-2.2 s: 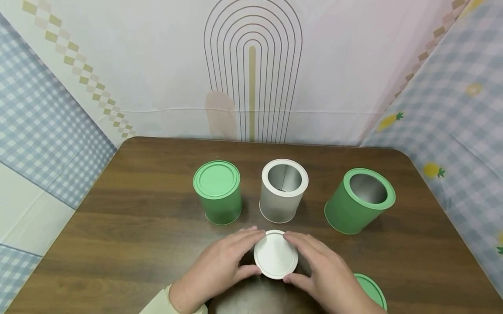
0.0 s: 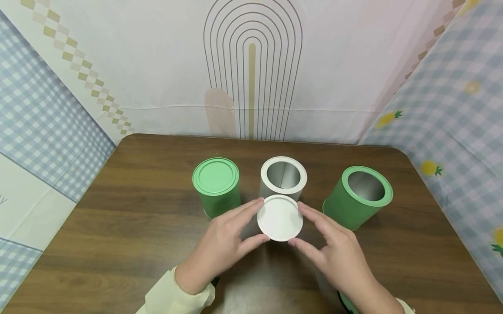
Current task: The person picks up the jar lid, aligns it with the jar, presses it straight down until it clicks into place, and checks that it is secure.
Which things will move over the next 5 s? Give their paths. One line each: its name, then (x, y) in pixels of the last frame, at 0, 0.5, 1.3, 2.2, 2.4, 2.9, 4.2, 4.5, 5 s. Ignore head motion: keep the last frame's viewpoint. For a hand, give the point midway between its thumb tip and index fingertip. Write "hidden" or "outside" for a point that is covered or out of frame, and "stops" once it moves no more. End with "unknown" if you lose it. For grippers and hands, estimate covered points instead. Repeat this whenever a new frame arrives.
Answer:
white round lid: (280, 218) (283, 210) (283, 194) (283, 182) (284, 180) (284, 174) stops
left hand: (268, 221) (270, 212) (272, 196) (272, 183) (273, 182) (272, 173) stops
right hand: (296, 223) (298, 215) (299, 199) (297, 187) (298, 185) (298, 178) (297, 176) (295, 176) (293, 175)

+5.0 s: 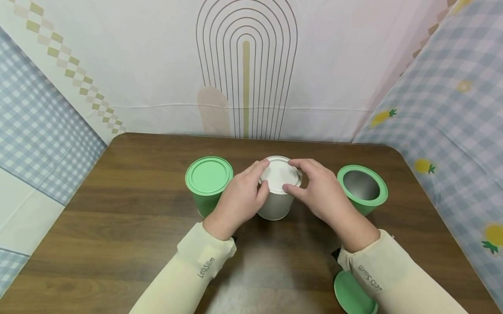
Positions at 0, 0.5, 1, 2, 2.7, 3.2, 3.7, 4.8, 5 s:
left hand: (269, 171) (270, 172) (270, 178) (278, 190) (298, 206) (309, 219) (316, 231) (334, 258) (336, 262)
right hand: (289, 174) (291, 175) (297, 179) (303, 190) (317, 201) (322, 215) (327, 233) (340, 263) (343, 267)

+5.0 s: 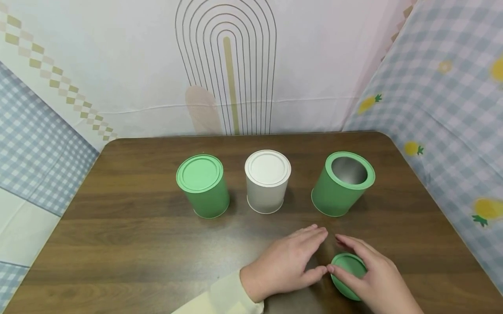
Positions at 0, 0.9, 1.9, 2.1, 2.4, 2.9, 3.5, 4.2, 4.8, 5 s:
green round lid: (350, 277) (350, 277) (349, 273) (349, 269) (348, 262) (346, 257) (347, 248) (354, 235) (362, 219) (362, 213)
left hand: (327, 248) (335, 268) (335, 271) (335, 266) (335, 258) (332, 250) (335, 243) (341, 231) (346, 215) (346, 210)
right hand: (334, 253) (351, 273) (356, 277) (356, 273) (355, 267) (354, 261) (356, 253) (366, 243) (374, 227) (371, 222)

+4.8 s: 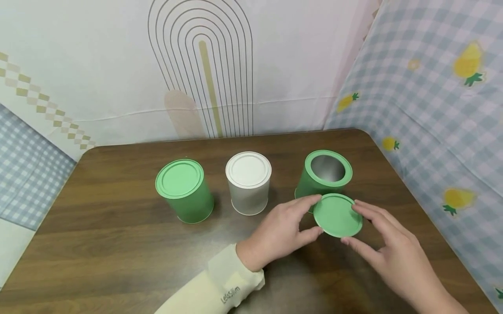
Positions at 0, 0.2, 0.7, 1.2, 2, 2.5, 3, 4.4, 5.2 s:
green round lid: (338, 215) (337, 210) (335, 199) (336, 188) (334, 171) (332, 168) stops
left hand: (323, 213) (324, 207) (321, 197) (322, 186) (323, 169) (320, 165) stops
right hand: (348, 223) (346, 219) (346, 210) (346, 197) (344, 175) (342, 170) (341, 166) (333, 169) (339, 168)

